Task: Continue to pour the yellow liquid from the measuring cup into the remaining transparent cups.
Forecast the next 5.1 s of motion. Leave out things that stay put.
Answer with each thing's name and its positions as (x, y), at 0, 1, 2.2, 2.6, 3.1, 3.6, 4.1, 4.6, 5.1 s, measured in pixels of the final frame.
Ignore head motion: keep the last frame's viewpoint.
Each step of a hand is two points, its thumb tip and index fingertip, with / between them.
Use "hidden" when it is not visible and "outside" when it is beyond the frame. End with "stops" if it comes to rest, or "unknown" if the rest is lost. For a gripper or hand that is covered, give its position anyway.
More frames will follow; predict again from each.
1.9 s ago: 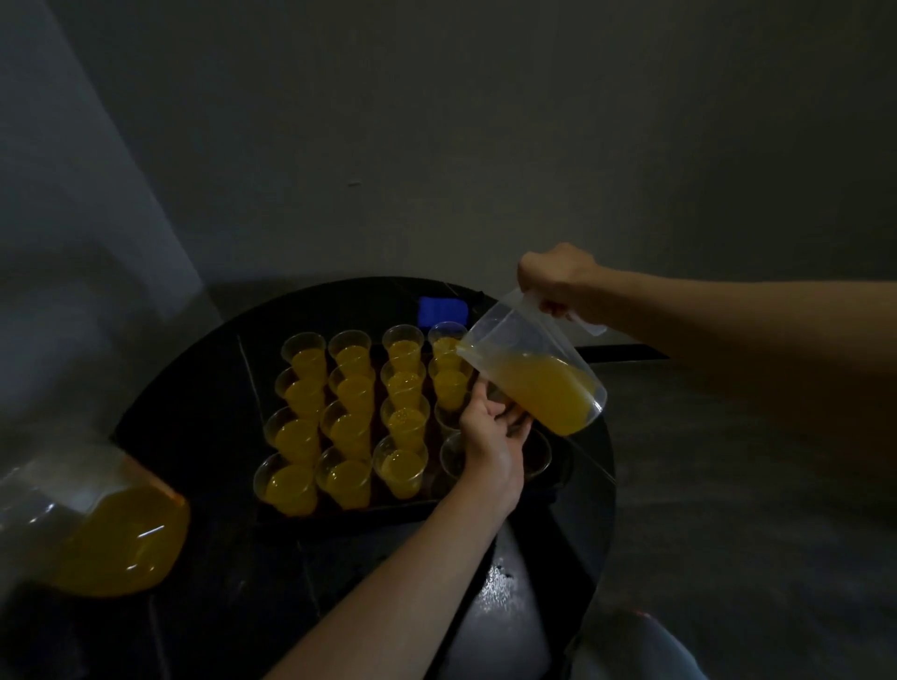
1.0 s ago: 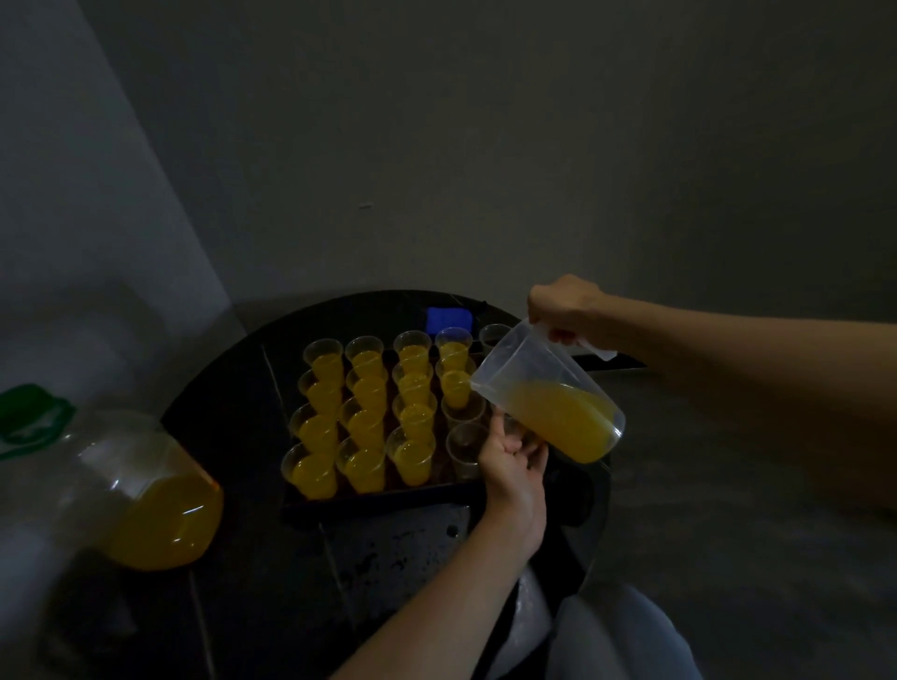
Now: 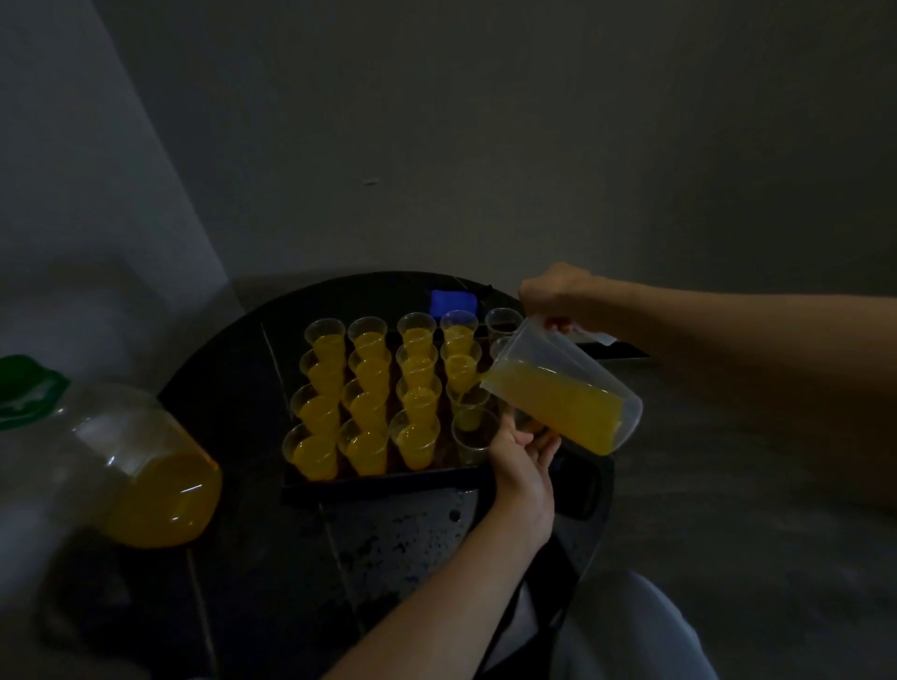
clear plastic measuring cup: (562, 387) (568, 389) (559, 395) (559, 399) (571, 436) stops
left hand: (528, 439)/(519, 395) (535, 444)/(525, 401) (523, 445)/(516, 406) (517, 443)/(513, 407) (526, 484)/(526, 442) (532, 494)/(528, 452) (527, 488)/(531, 451) (517, 480)/(525, 446) (523, 481)/(533, 444)
right hand: (524, 296)/(534, 315) (528, 297)/(539, 318) (527, 308)/(541, 324) (544, 315)/(552, 328) (547, 347)/(554, 363) (532, 343)/(546, 369) (525, 342)/(542, 369) (521, 343)/(533, 365) (519, 340)/(529, 363)

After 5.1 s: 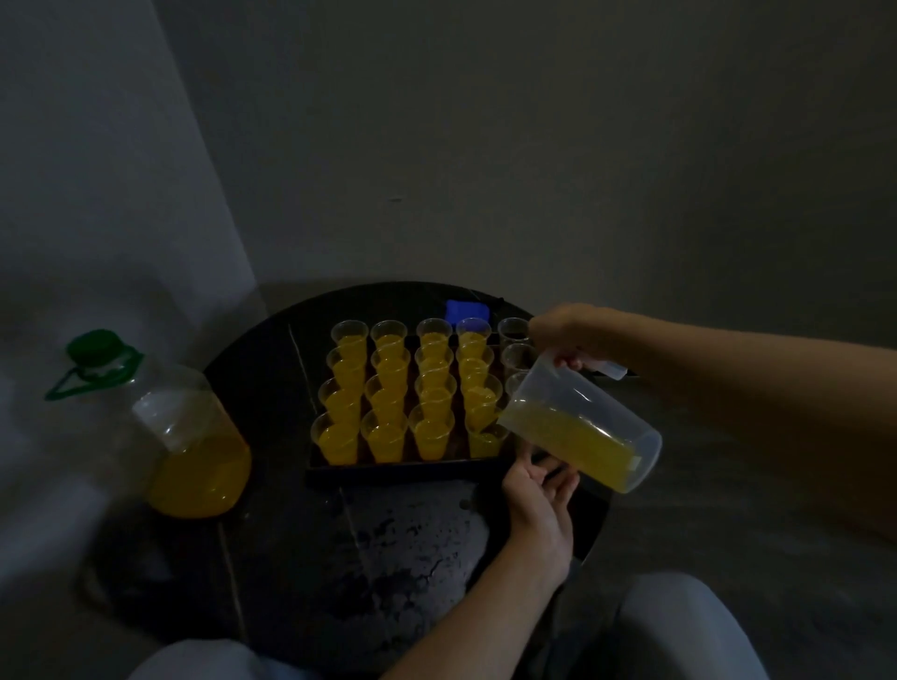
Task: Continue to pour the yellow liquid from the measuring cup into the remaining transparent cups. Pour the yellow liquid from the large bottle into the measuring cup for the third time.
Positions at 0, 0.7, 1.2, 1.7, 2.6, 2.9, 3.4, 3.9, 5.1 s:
clear plastic measuring cup: (579, 423) (584, 423) (582, 424) (582, 422) (560, 400) (444, 332) (258, 310) (233, 314) (239, 362)
left hand: (532, 461)/(541, 431) (533, 461)/(539, 435) (534, 462)/(542, 435) (534, 456)/(548, 432) (521, 441)/(527, 402) (406, 371)/(401, 334) (248, 359)/(224, 325) (269, 363)/(200, 331) (301, 411)/(223, 395)
right hand: (532, 336)/(541, 356) (531, 336)/(542, 355) (529, 338)/(537, 353) (527, 338)/(536, 354) (542, 318)/(552, 334) (470, 257)/(477, 278) (296, 249)/(299, 275) (278, 285)/(271, 298) (280, 328)/(289, 311)

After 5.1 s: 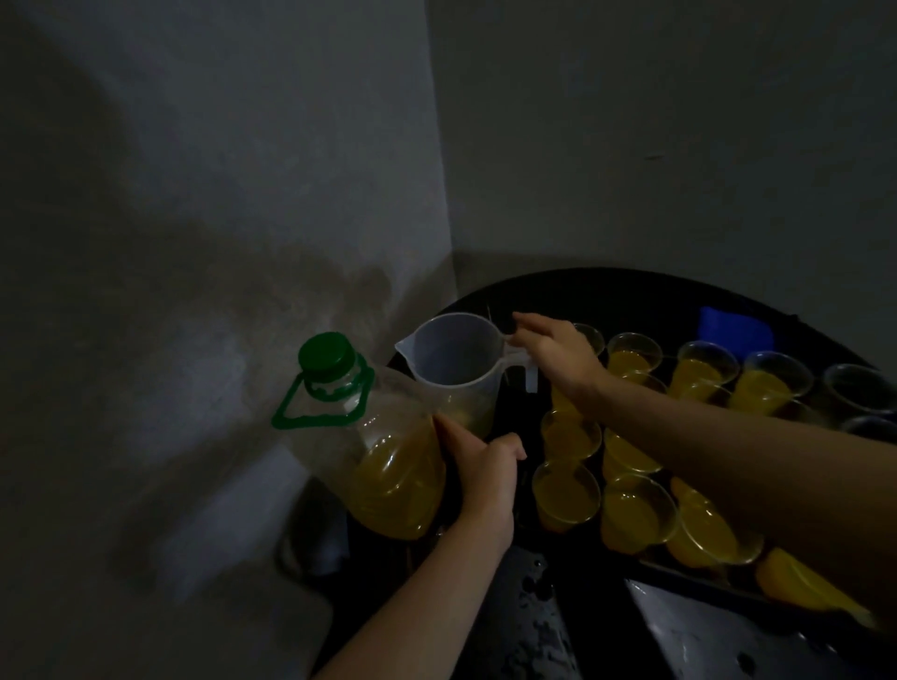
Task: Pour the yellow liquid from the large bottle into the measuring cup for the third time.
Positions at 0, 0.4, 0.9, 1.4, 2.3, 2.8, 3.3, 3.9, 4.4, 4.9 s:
clear plastic measuring cup: (458, 373) (441, 413) stops
large clear plastic bottle with green handle: (371, 449) (371, 449) (371, 449) (386, 438) (393, 443) (392, 442) (394, 444) (393, 435) (389, 436) (385, 434)
green bottle cap: (327, 355) (327, 355) (327, 355) (325, 347) (333, 352) (325, 348) (317, 356) (398, 325) (461, 450) (449, 509)
left hand: (526, 456)/(432, 406) (545, 500)/(464, 417) (447, 572)/(381, 445) (437, 486)/(288, 413) (420, 489)/(301, 414) stops
right hand: (510, 335)/(516, 309) (514, 334)/(528, 286) (398, 331)/(414, 312) (281, 362)/(326, 316) (320, 372)/(314, 340) (305, 372)/(320, 347) (293, 372)/(320, 338) (369, 339)/(395, 302) (442, 457)/(461, 403) (435, 527)/(451, 483)

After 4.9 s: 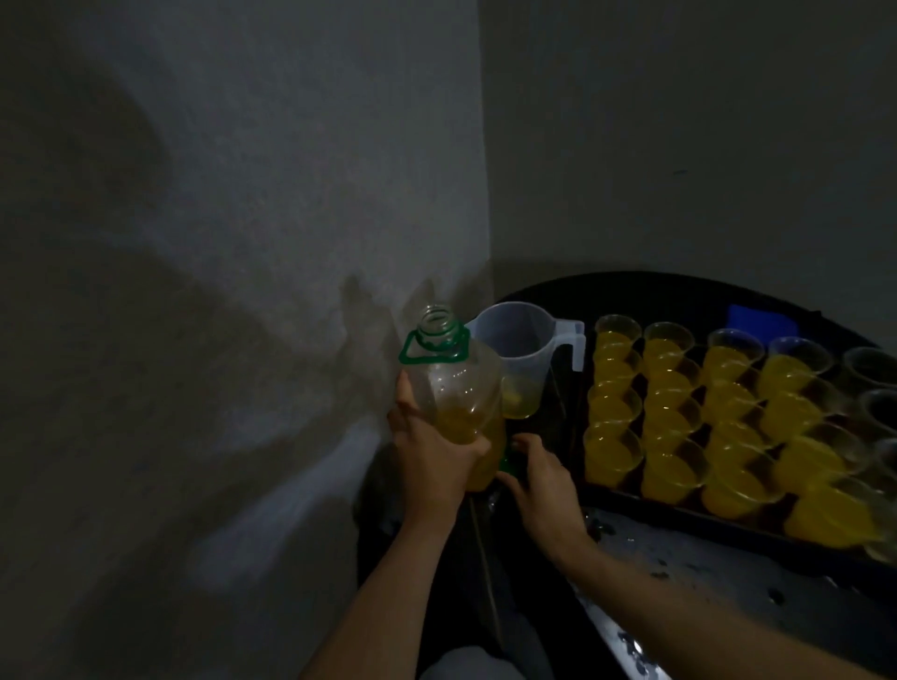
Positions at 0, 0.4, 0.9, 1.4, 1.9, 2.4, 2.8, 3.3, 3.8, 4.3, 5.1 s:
large clear plastic bottle with green handle: (454, 400) (454, 400) (456, 401) (457, 406) (444, 363) (424, 367) (416, 374) (400, 376) (398, 379) (395, 382) (394, 370)
green bottle cap: (512, 461) (518, 489) stops
left hand: (489, 442)/(399, 370) (489, 441)/(399, 371) (494, 437)/(399, 370) (461, 410)/(414, 404) (466, 403)/(382, 347) (447, 388)/(378, 306) (445, 386)/(394, 291) (434, 382)/(407, 284) (433, 381)/(412, 286) stops
right hand: (499, 477)/(511, 441) (511, 501)/(523, 460) (508, 413)/(513, 375) (431, 353)/(429, 333) (467, 272)/(459, 264) (492, 250)/(485, 255) (500, 257)/(497, 264) (503, 269)/(503, 282) (504, 277)/(502, 285) (503, 287)/(504, 295) (504, 286)/(504, 294)

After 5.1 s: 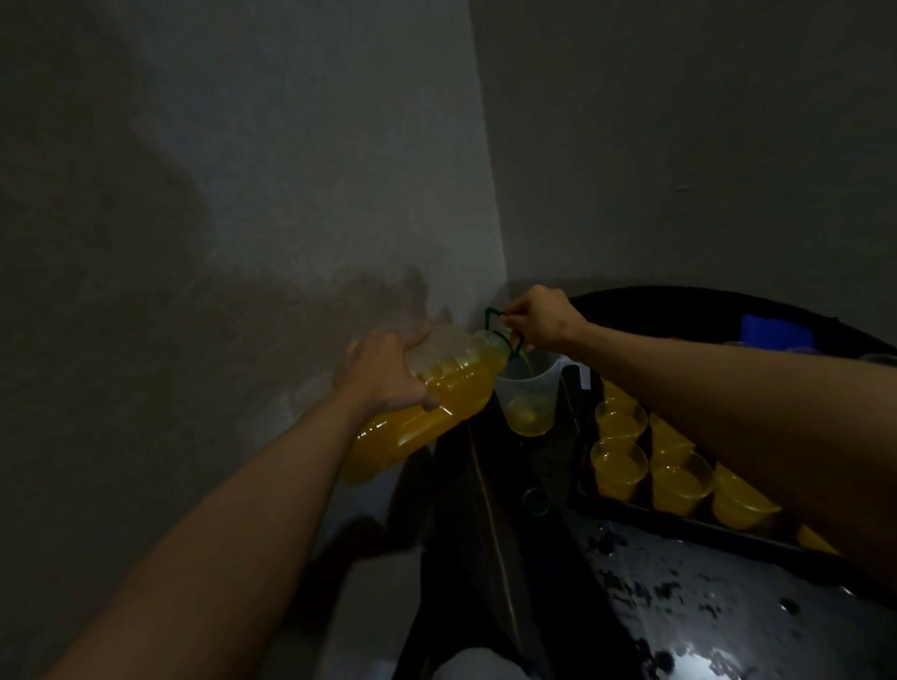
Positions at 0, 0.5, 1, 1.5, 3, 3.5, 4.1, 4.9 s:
large clear plastic bottle with green handle: (411, 397) (408, 396) (410, 396) (410, 391) (407, 376) (402, 367) (399, 355) (399, 348)
left hand: (441, 407)/(427, 325) (440, 406)/(427, 325) (441, 405)/(428, 326) (439, 400)/(431, 321) (433, 386)/(428, 311) (432, 380)/(430, 305) (433, 372)/(436, 297) (434, 363)/(441, 293)

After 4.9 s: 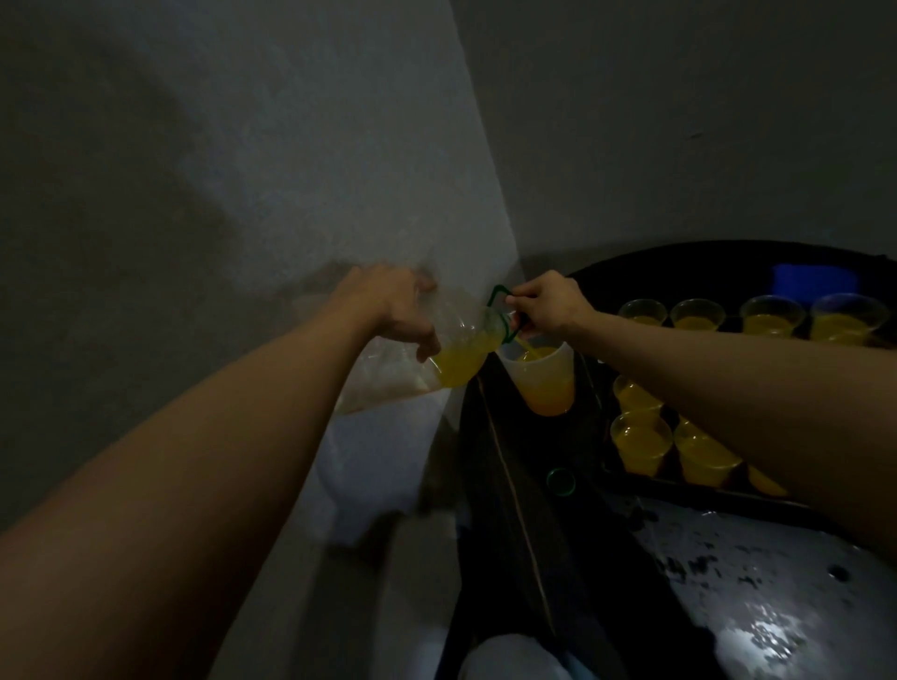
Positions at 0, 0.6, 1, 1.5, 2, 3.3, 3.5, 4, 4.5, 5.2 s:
large clear plastic bottle with green handle: (399, 341) (406, 324) (405, 319) (414, 345) (427, 382) (463, 413) (458, 418) (464, 413) stops
green bottle cap: (561, 481) (561, 481) (561, 481) (561, 481) (561, 481) (561, 481) (561, 481) (561, 481) (551, 483) (528, 329)
left hand: (432, 354)/(435, 280) (438, 341)/(445, 270) (442, 334)/(446, 265) (442, 361)/(429, 272) (471, 399)/(394, 302) (513, 446)/(392, 399) (497, 430)/(377, 378) (503, 418)/(413, 353) (492, 422)/(422, 369) (494, 419)/(422, 362)
right hand: (511, 298)/(512, 315) (518, 298)/(515, 319) (521, 293)/(516, 305) (518, 276)/(522, 299) (487, 272)/(487, 274) (456, 394)/(438, 340) (464, 410)/(460, 331) (503, 413)/(520, 374) (549, 494)/(554, 463) (516, 336)/(528, 316)

